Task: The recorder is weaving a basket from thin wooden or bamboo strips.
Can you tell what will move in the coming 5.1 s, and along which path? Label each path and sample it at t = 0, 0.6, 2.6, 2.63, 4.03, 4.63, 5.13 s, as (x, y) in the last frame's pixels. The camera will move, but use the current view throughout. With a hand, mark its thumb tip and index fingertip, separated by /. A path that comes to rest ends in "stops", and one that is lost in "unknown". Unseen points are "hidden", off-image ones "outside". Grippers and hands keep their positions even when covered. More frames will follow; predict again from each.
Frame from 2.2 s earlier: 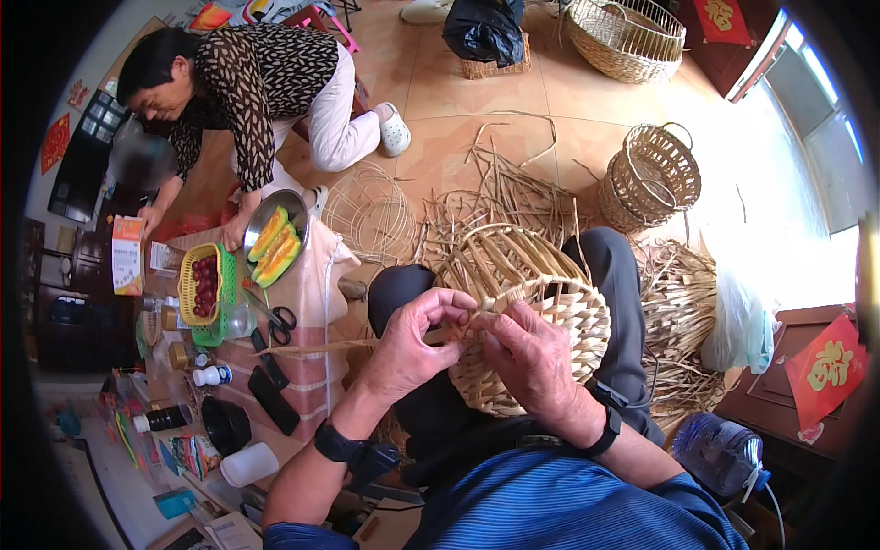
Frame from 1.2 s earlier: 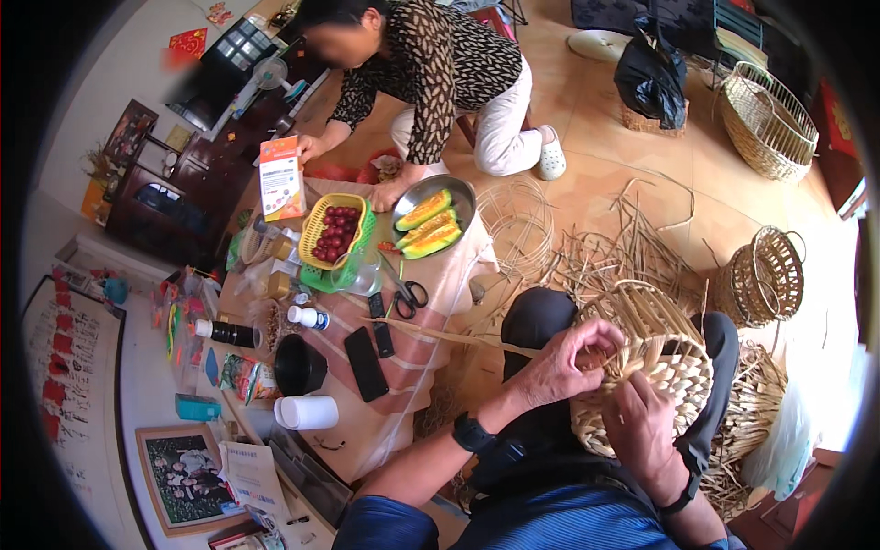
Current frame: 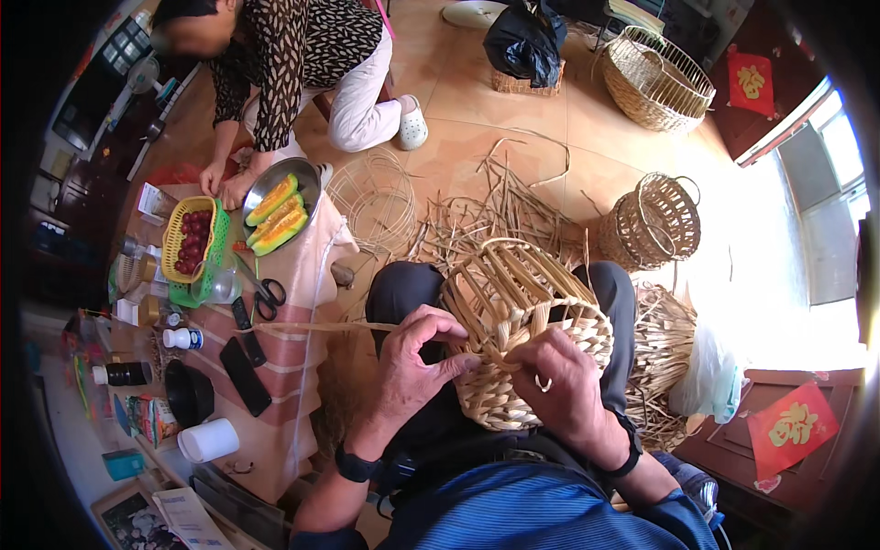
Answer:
long flat straw weaving strip: (369, 326) (382, 328) (527, 384) (533, 389) (535, 348) (533, 344) (524, 335)
left hand: (484, 364)/(462, 339) (482, 352)/(462, 334) (484, 353)/(459, 344) (484, 352)/(459, 344) (486, 351)/(458, 344) (462, 342)/(453, 343) (498, 357)/(479, 326)
right hand: (514, 373)/(511, 356) (503, 360)/(498, 329) (528, 495)/(545, 481) (533, 496)/(552, 482) (512, 353)/(523, 342) (533, 349)/(538, 345) (518, 334)/(538, 334)

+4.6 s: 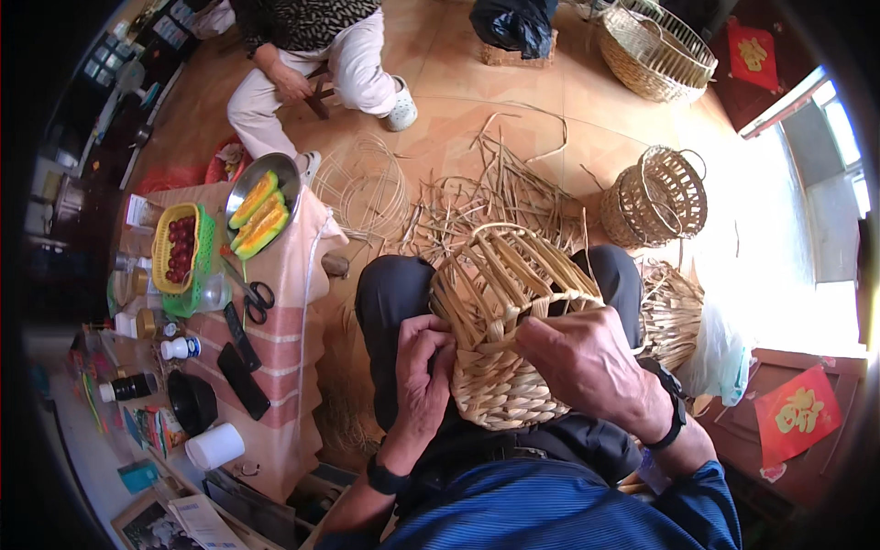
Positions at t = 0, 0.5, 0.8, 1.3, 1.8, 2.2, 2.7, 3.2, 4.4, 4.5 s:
partly woven straw basket: (514, 324) (516, 319) (517, 323) (522, 324) (530, 327) (528, 326) (525, 324) (521, 322) (533, 326) (533, 327)
long flat straw weaving strip: (529, 338) (520, 327) (527, 328) (551, 341) (551, 344) (533, 348) (495, 317) (499, 333) (430, 282) (419, 273)
left hand: (455, 334)/(446, 335) (493, 352)/(471, 319) (496, 353)/(466, 328) (476, 331)/(441, 334) (469, 316)/(463, 302) (479, 306)/(474, 294) (484, 310)/(481, 295) (462, 285)/(462, 270) (394, 262)/(392, 259) (371, 245)/(368, 244)
right hand: (529, 344)/(535, 339) (513, 326)/(535, 325) (509, 324)/(533, 324) (504, 337)/(512, 325) (504, 344)/(507, 328) (499, 351)/(492, 323) (505, 348)/(505, 337) (522, 381)/(506, 348) stops

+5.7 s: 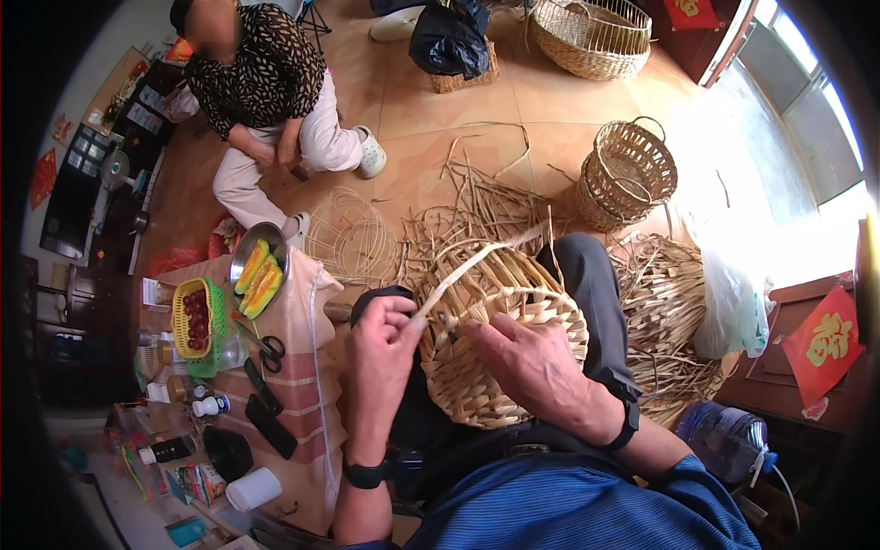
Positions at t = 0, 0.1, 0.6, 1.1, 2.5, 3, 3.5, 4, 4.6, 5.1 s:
long flat straw weaving strip: (454, 276) (449, 267) (395, 321) (407, 327) (418, 342) (417, 328) (392, 320) (428, 339) (423, 332) (511, 368)
left hand: (418, 319)/(412, 308) (428, 326)/(427, 320) (446, 345)/(438, 310) (449, 344)/(438, 307) (445, 342)/(446, 298) (440, 332)/(428, 290) (439, 339)/(431, 292) (442, 349)/(434, 319) (446, 346)/(438, 316) (444, 349)/(428, 320)
right hand: (490, 356)/(474, 331) (488, 352)/(472, 329) (485, 353)/(468, 320) (490, 347)/(470, 317) (487, 344)/(474, 324) (469, 346)/(471, 331) (467, 349)/(469, 335) (467, 359)/(473, 350) (473, 348)/(477, 344) (565, 399)/(560, 389)

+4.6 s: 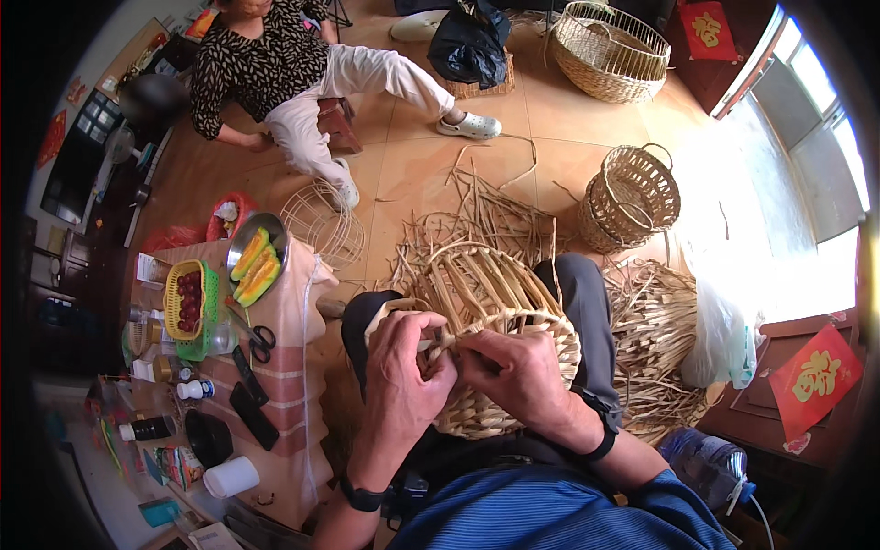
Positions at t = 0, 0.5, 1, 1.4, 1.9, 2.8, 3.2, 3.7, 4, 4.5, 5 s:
long flat straw weaving strip: (419, 337) (504, 380) (581, 341) (560, 364) (512, 377) (513, 338) (499, 356) (518, 367) (565, 380) (567, 381) (504, 402)
left hand: (441, 353)/(436, 323) (438, 355)/(425, 325) (446, 353)/(431, 345) (453, 366)/(432, 346) (452, 380)/(432, 373) (489, 349)/(477, 326) (476, 347)/(478, 324) (470, 332)/(467, 321) (470, 352)/(496, 315) (476, 344)/(495, 304) (472, 346)/(480, 302)
right hand: (468, 357)/(472, 354) (553, 415)/(550, 405) (690, 345)/(693, 330) (511, 383)/(494, 349) (536, 375)/(549, 390) (525, 347)/(546, 348) (504, 372)/(524, 375) (512, 374)/(523, 362) (489, 360)/(501, 354) (497, 366)/(513, 369) (505, 394)/(502, 378)

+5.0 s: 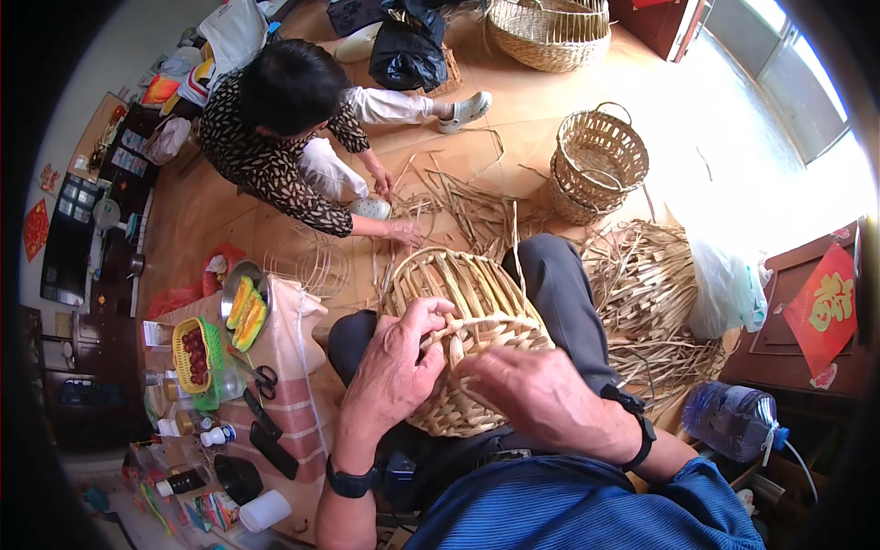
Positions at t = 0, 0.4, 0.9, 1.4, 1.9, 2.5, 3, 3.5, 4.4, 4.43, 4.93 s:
long flat straw weaving strip: (481, 399) (484, 413) (490, 415) (489, 405) (486, 394) (422, 444) (402, 421) (429, 396) (461, 381) (462, 381) (473, 376)
left hand: (444, 349)/(441, 305) (446, 347)/(439, 315) (450, 355)/(450, 293) (456, 356)/(447, 291) (459, 350)/(455, 305) (461, 354)/(450, 298) (465, 340)/(459, 303) (470, 326)/(464, 296) (475, 322)/(469, 303) (476, 322)/(470, 303) (477, 332)/(456, 298)
right hand: (480, 392)/(472, 377) (483, 361)/(470, 338) (478, 358)/(476, 346) (480, 360)/(479, 345) (482, 355)/(483, 345) (538, 341)/(543, 343) (501, 358)/(491, 341) (542, 324)/(533, 314) (522, 340)/(518, 328) (526, 339)/(521, 328) (570, 333)/(571, 326)

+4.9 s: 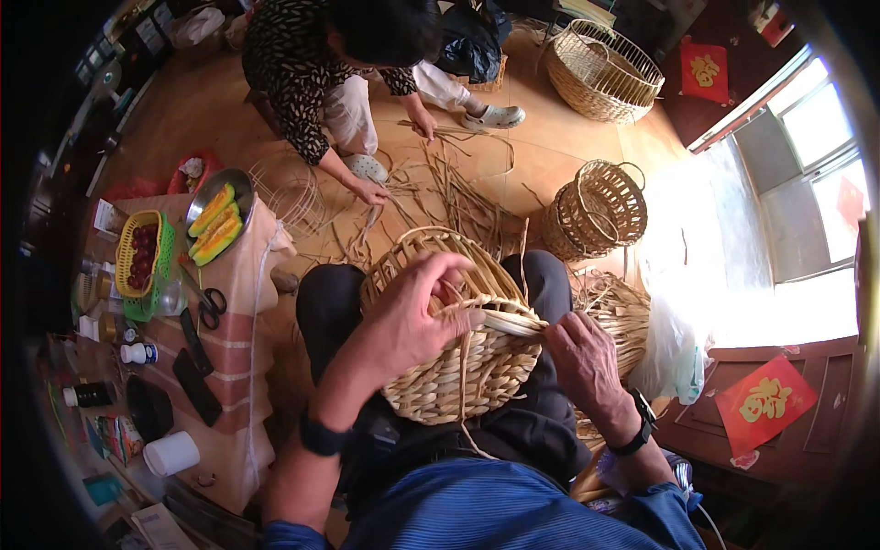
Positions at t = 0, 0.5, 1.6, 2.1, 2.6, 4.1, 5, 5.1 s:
partly woven straw basket: (451, 326) (450, 323) (455, 326) (455, 328) (468, 332) (460, 329) stops
long flat straw weaving strip: (463, 364) (459, 325) (550, 313) (554, 329) (548, 351) (491, 363) (429, 378) (428, 378)
left hand: (482, 321)/(466, 282) (441, 335)/(447, 317) (461, 327)/(446, 298) (452, 329)/(436, 312) (444, 320)/(443, 281) (461, 325)/(480, 288) (452, 340)/(462, 316) (450, 340)/(464, 318)
right hand: (550, 348)/(554, 342) (491, 349)/(496, 338) (610, 307)/(611, 303) (630, 301)/(621, 306) (642, 334)/(625, 340) (490, 330)/(497, 334) (519, 240)/(516, 248) (528, 231)/(522, 241)

